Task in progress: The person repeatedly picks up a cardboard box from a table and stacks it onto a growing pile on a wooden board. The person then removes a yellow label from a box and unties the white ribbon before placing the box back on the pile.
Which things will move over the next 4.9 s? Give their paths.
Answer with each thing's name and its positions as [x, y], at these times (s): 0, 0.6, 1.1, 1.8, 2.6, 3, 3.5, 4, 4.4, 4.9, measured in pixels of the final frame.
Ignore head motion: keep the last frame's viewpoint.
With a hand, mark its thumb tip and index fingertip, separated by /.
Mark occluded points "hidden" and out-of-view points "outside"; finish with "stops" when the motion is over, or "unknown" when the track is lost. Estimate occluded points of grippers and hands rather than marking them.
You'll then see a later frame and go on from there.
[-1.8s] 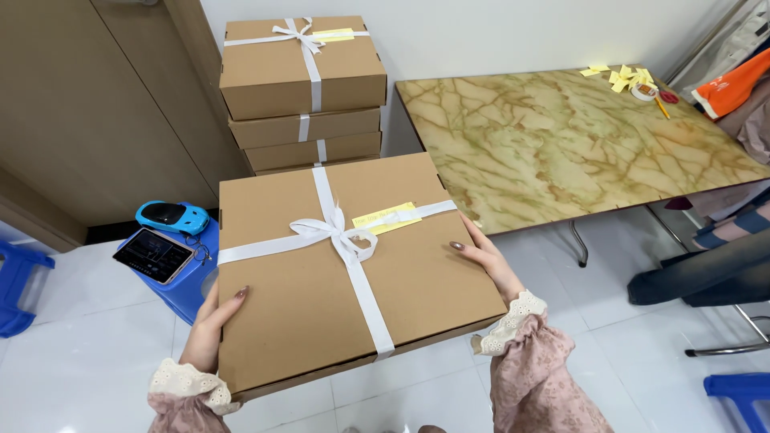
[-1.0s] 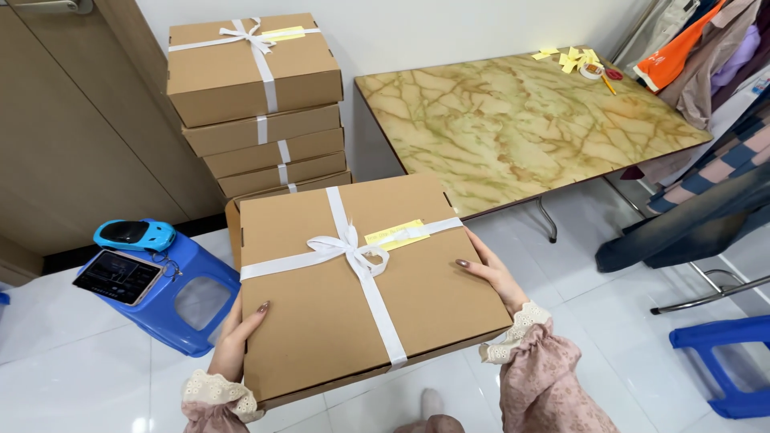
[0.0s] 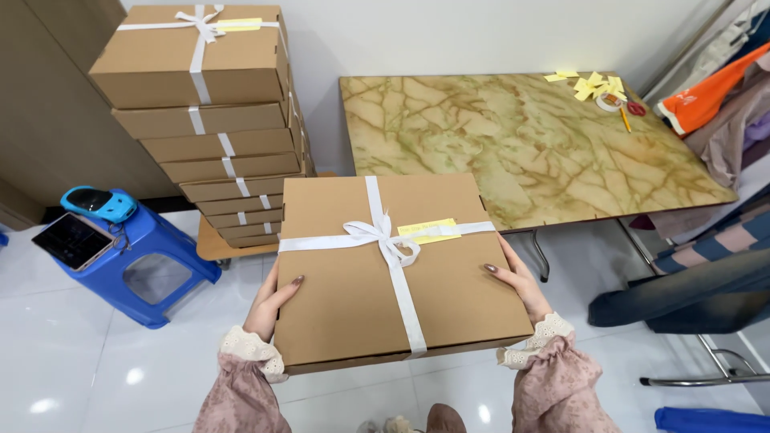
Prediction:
brown cardboard box: [397, 267] [460, 265] [582, 260] [668, 270] [714, 232] [646, 178] [589, 134] [561, 117] [545, 124] [544, 124]
white ribbon: [385, 238] [451, 238] [573, 237] [655, 243] [703, 210] [634, 159] [579, 121] [553, 108] [539, 118] [538, 118]
yellow paper label: [430, 231] [502, 236] [637, 230] [727, 239] [768, 204] [683, 147] [616, 107] [582, 92] [568, 101] [566, 102]
left hand: [315, 283]/[293, 248] [397, 275]/[369, 239] [556, 278]/[506, 247] [653, 283]/[596, 250] [718, 239]/[663, 216] [623, 176]/[586, 165] [561, 132]/[534, 126] [543, 112]/[517, 110] [511, 119]/[492, 124] [530, 116]/[510, 104]
right hand: [481, 273]/[489, 234] [550, 278]/[554, 240] [687, 263]/[672, 224] outside/[757, 238] outside [721, 167]/[708, 148] [649, 118]/[641, 106] [612, 105]/[605, 94] [597, 99]/[593, 93] [586, 98]/[587, 89]

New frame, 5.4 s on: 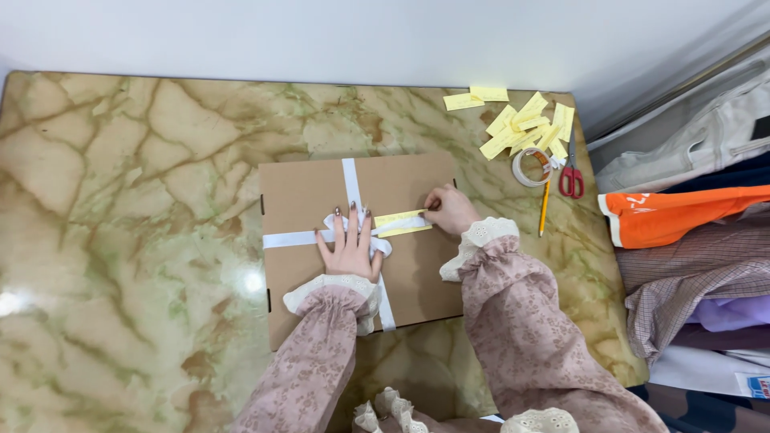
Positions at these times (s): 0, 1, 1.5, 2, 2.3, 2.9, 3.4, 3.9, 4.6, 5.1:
white ribbon: [359, 229] [359, 229] [359, 229] [359, 229] [359, 229] [359, 229] [359, 229] [359, 229] [381, 227] [350, 239]
yellow paper label: [402, 223] [440, 177] [518, 141] [516, 120] [517, 117] [511, 109] stops
left hand: [380, 252]/[369, 216] [397, 237]/[381, 202] [440, 205]/[424, 176] [454, 185]/[437, 156] [454, 186]/[438, 157] [451, 189]/[437, 158] [451, 188]/[437, 158] [450, 190]/[436, 159] [385, 213]/[358, 190] [314, 256]/[270, 237]
right hand: [426, 216]/[428, 208] [469, 186]/[468, 176] [539, 144]/[538, 137] [537, 116]/[536, 111] [515, 160]/[504, 134] [501, 130]/[501, 116] [512, 147]/[515, 130] [524, 143]/[527, 131] [460, 198]/[478, 178] [417, 223]/[444, 200]

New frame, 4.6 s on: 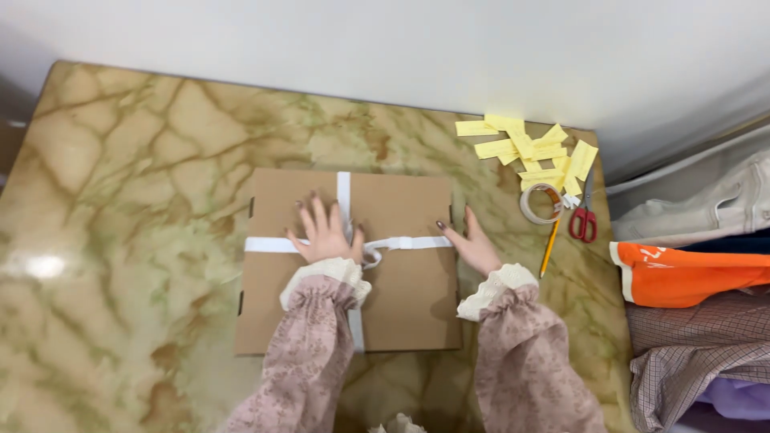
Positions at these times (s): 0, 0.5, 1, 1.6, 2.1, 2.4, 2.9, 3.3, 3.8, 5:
brown cardboard box: [349, 259] [335, 262] [317, 267] stops
white ribbon: [359, 244] [321, 253] [303, 258] [312, 257] [312, 257] [309, 252] [312, 250] [322, 245] stops
left hand: [360, 230]/[336, 204] [279, 264]/[236, 239] [259, 274]/[223, 247] [293, 297]/[293, 264] [294, 296]/[293, 269] [294, 295]/[293, 266] [294, 294]/[293, 260] stops
right hand: [441, 225]/[467, 207] [389, 245]/[426, 225] [375, 253]/[404, 225] [308, 254]/[315, 247] [322, 231]/[321, 229] [335, 191]/[334, 191] [334, 163]/[341, 161] [320, 250]/[335, 244] [348, 227]/[347, 227] [355, 220]/[358, 219]

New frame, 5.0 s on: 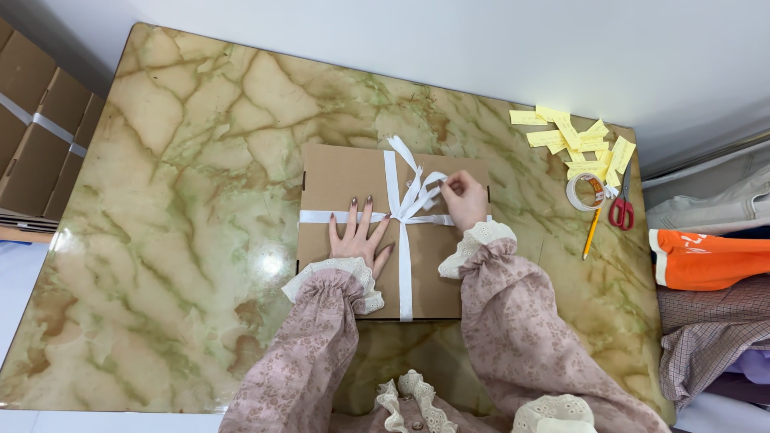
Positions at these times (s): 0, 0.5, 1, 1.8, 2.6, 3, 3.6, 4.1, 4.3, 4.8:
left hand: [392, 247]/[389, 217] [388, 228]/[390, 212] [391, 217]/[391, 213] [400, 221]/[400, 216] stops
right hand: [440, 187]/[443, 185] [405, 227]/[409, 220] [409, 223]/[413, 220] [412, 224]/[415, 221] [414, 222]/[415, 220] [418, 226]/[420, 224] [413, 258]/[416, 255] [412, 224]/[415, 219] [409, 233]/[410, 230] [414, 219]/[414, 213]

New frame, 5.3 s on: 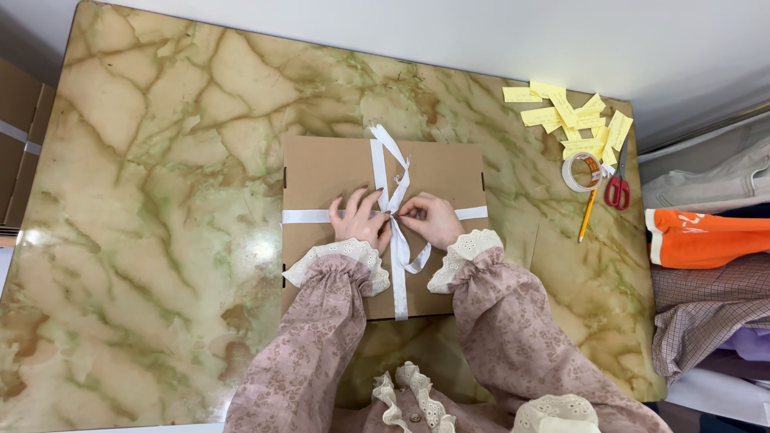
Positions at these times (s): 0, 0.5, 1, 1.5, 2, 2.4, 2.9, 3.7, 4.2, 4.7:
right hand: [402, 220]/[401, 214] [398, 223]/[399, 216] [399, 224]/[399, 218] [400, 225]/[399, 217] [401, 223]/[396, 216] [400, 222]/[396, 217] [397, 224]/[396, 221] [396, 223]/[398, 223] [419, 221]/[418, 220] [407, 228]/[410, 211]

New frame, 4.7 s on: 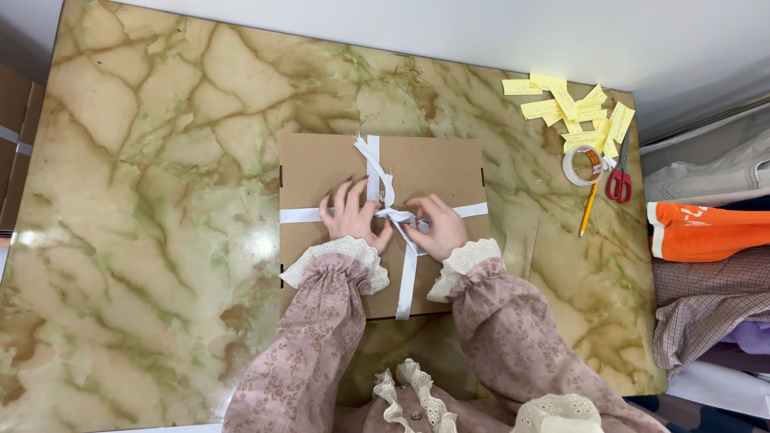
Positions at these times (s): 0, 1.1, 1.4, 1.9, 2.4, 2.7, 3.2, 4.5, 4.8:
white ribbon: [391, 214] [395, 224] [396, 230] [399, 224] [399, 225] [377, 229] [366, 228] [415, 225] [408, 223]
left hand: [382, 222]/[377, 208] [331, 236]/[333, 235] [379, 286]/[374, 276] [359, 239]/[353, 217] [350, 238]/[341, 226] [354, 242]/[344, 230] [356, 245]/[344, 231] [374, 236]/[362, 233] [375, 233]/[362, 230]
right hand: [406, 226]/[409, 209] [447, 169]/[443, 175] [433, 183]/[431, 181] [446, 191]/[453, 186] [420, 210]/[421, 204] [365, 216]/[378, 213] [352, 196]/[353, 197] [443, 314]/[444, 314] [488, 355]/[490, 351]

